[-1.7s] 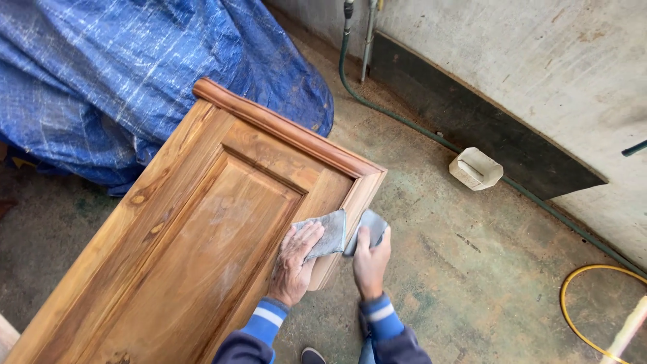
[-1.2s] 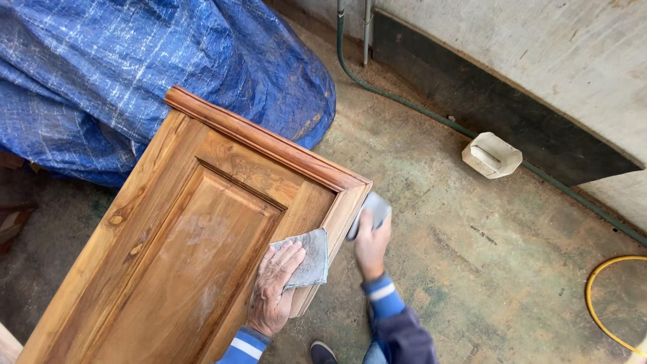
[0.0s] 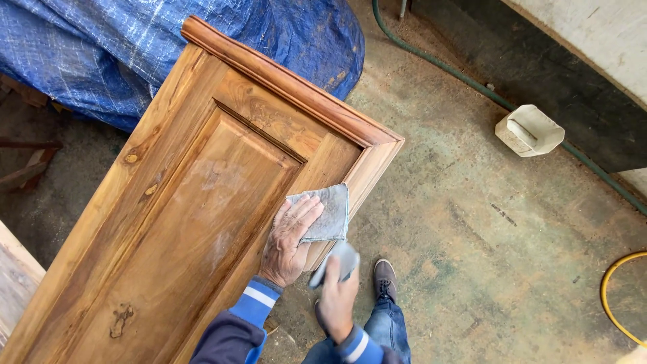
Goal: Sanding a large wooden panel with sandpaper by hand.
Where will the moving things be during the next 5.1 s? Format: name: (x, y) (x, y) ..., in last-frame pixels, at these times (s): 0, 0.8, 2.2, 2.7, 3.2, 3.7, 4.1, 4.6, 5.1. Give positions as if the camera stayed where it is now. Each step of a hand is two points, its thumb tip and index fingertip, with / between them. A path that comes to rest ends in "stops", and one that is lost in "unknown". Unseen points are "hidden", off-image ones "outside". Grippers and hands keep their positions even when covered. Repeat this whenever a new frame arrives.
worn gray sandpaper: (321, 213) (322, 214) (301, 193) (290, 197) (289, 197) (290, 194) (291, 196) (291, 192) (284, 194)
folded light blue sandpaper: (337, 263) (335, 267) (354, 190) (320, 241) (318, 251) (326, 233) (353, 196) (340, 214) (316, 252)
left hand: (310, 235)/(320, 206) (312, 235)/(321, 205) (291, 215)/(294, 196) (283, 217)/(285, 197) (285, 214)/(289, 200) (285, 214)/(289, 200) (284, 215)/(287, 200) (286, 212)/(287, 198) (280, 213)/(285, 198)
right hand: (337, 257)/(339, 246) (340, 256)/(346, 244) (372, 210)/(343, 198) (342, 256)/(314, 253) (334, 268)/(310, 265) (343, 244)/(320, 248) (364, 211)/(343, 211) (354, 222)/(332, 226) (334, 261)/(307, 259)

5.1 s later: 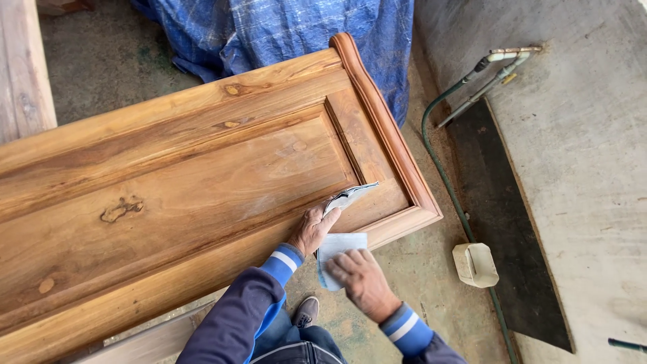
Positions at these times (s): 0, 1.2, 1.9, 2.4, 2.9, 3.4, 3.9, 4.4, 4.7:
worn gray sandpaper: (348, 197) (251, 335) (397, 243) (399, 236) (393, 231) (412, 174) (405, 131) (387, 77) (387, 87)
folded light blue sandpaper: (341, 258) (361, 270) (436, 210) (403, 160) (419, 160) (410, 131) (401, 105) (393, 80) (368, 52)
left hand: (337, 209)/(342, 199) (261, 356)/(264, 335) (398, 264)/(389, 233) (413, 251)/(394, 228) (410, 245)/(389, 225) (430, 200)/(414, 166) (415, 147)/(404, 121) (398, 94)/(383, 64) (398, 104)/(385, 75)
right hand: (349, 275)/(332, 259) (367, 286)/(347, 284) (445, 220)/(427, 212) (412, 172)/(401, 168) (422, 171)/(419, 167) (416, 171)/(409, 160) (404, 164)/(395, 155) (392, 88)/(383, 82) (371, 65)/(367, 73)

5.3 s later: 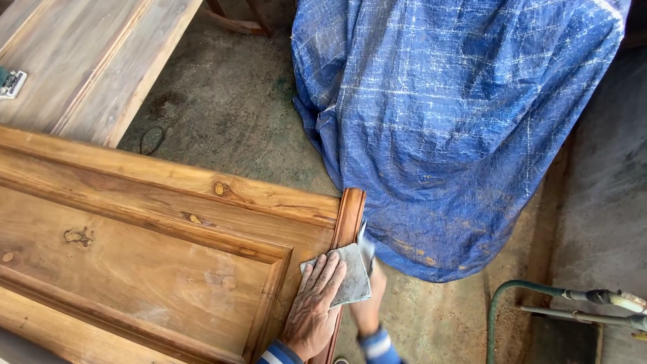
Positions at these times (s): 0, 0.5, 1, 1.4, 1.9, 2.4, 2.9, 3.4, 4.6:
worn gray sandpaper: (339, 275) (363, 289) outside outside outside outside outside outside outside
folded light blue sandpaper: (366, 246) (361, 306) outside outside outside (351, 339) (370, 272) (375, 242) (350, 238)
left hand: (342, 298)/(342, 260) (367, 320)/(362, 284) outside/(277, 357) outside outside outside/(277, 359) outside/(315, 354) outside/(313, 352) outside
right hand: (358, 253)/(358, 245) (353, 251)/(345, 250) unknown

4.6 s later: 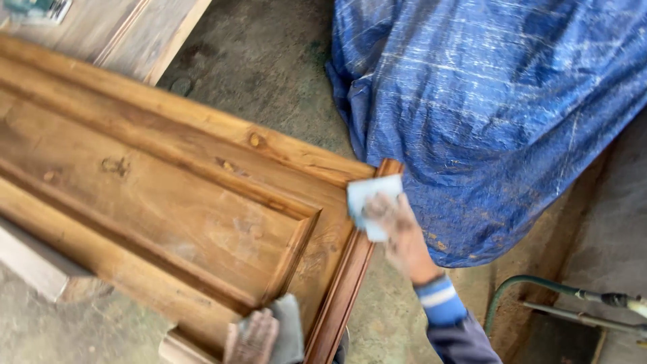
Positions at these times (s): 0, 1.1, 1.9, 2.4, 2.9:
worn gray sandpaper: (273, 331) (240, 328) (248, 328) (250, 334) (265, 336)
folded light blue sandpaper: (374, 205) (300, 350) (331, 342) (352, 251) (386, 182)
left hand: (274, 345)/(275, 322) (246, 352)/(237, 317) (254, 354)/(243, 317) (254, 361)/(243, 326) (260, 346)/(259, 323)
right hand: (373, 234)/(361, 212) outside/(298, 343) (358, 332)/(338, 316) (359, 279)/(340, 271) (390, 213)/(371, 200)

